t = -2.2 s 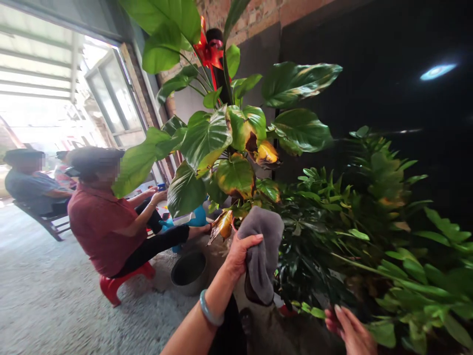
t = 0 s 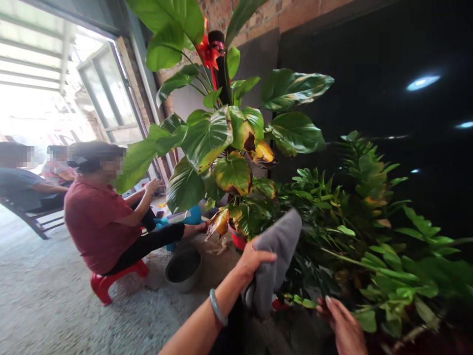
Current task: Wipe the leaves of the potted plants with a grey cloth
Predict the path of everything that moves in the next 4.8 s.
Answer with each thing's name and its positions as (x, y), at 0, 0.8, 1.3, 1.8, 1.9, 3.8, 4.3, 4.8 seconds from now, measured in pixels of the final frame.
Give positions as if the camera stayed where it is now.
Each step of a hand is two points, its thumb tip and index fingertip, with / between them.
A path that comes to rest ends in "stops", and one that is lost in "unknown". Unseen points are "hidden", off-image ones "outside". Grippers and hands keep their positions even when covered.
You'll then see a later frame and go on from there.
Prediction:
grey cloth: (273, 258) (288, 254) (296, 277) (302, 290) (302, 282) (258, 255) (259, 257) hidden
left hand: (275, 258)/(272, 243) (282, 251)/(284, 234) (293, 281)/(295, 253) (296, 293)/(301, 272) (291, 284)/(298, 263) (253, 250)/(260, 248) (253, 255)/(261, 254) unknown

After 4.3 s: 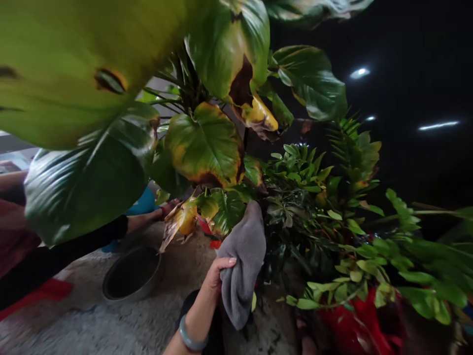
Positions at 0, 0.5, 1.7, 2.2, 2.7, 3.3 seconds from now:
grey cloth: (242, 262) hidden (295, 286) (308, 303) (329, 316) (244, 252)

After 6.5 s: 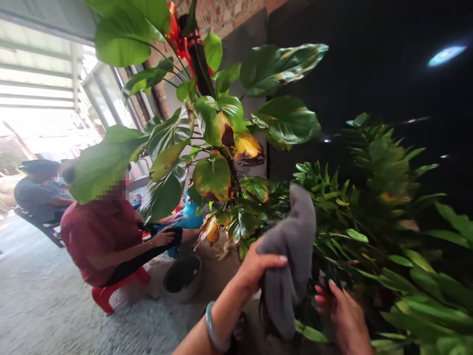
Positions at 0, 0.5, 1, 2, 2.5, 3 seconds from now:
grey cloth: (288, 258) (283, 251) (292, 250) (264, 280) (314, 325) (323, 350)
left hand: (284, 271)/(284, 251) (277, 261)/(284, 250) (279, 259)/(284, 248) (255, 282)/(264, 264) (306, 312)/(311, 288) (328, 342)/(316, 325)
right hand: (325, 279)/(326, 285) (326, 280)/(328, 286) (330, 285)/(332, 288) (326, 323)/(323, 319) unknown

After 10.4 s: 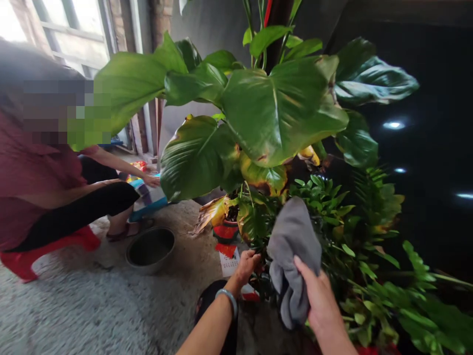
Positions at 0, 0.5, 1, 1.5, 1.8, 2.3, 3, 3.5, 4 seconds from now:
grey cloth: (294, 256) (306, 257) (307, 260) (315, 260) (318, 303) (313, 318) (376, 285) (354, 287) (312, 275)
right hand: (291, 261)/(290, 262) (300, 263)/(302, 264) (302, 268)/(302, 268) (307, 268)/(306, 267) (320, 298)/(321, 299) (320, 305)/(323, 310) (365, 284)/(367, 289) (349, 282)/(351, 285) (308, 281)/(311, 280)

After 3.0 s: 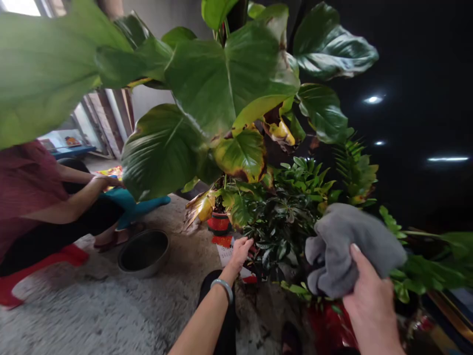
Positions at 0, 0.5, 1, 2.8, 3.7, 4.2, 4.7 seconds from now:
grey cloth: (350, 249) (331, 255) (295, 251) (251, 266) (253, 243) (264, 235) (279, 236)
right hand: (340, 250)/(344, 254) (325, 251)/(329, 254) (291, 258)/(296, 256) (249, 255)/(249, 252) (253, 244)/(253, 242) (261, 243)/(262, 241) (275, 243)/(277, 244)

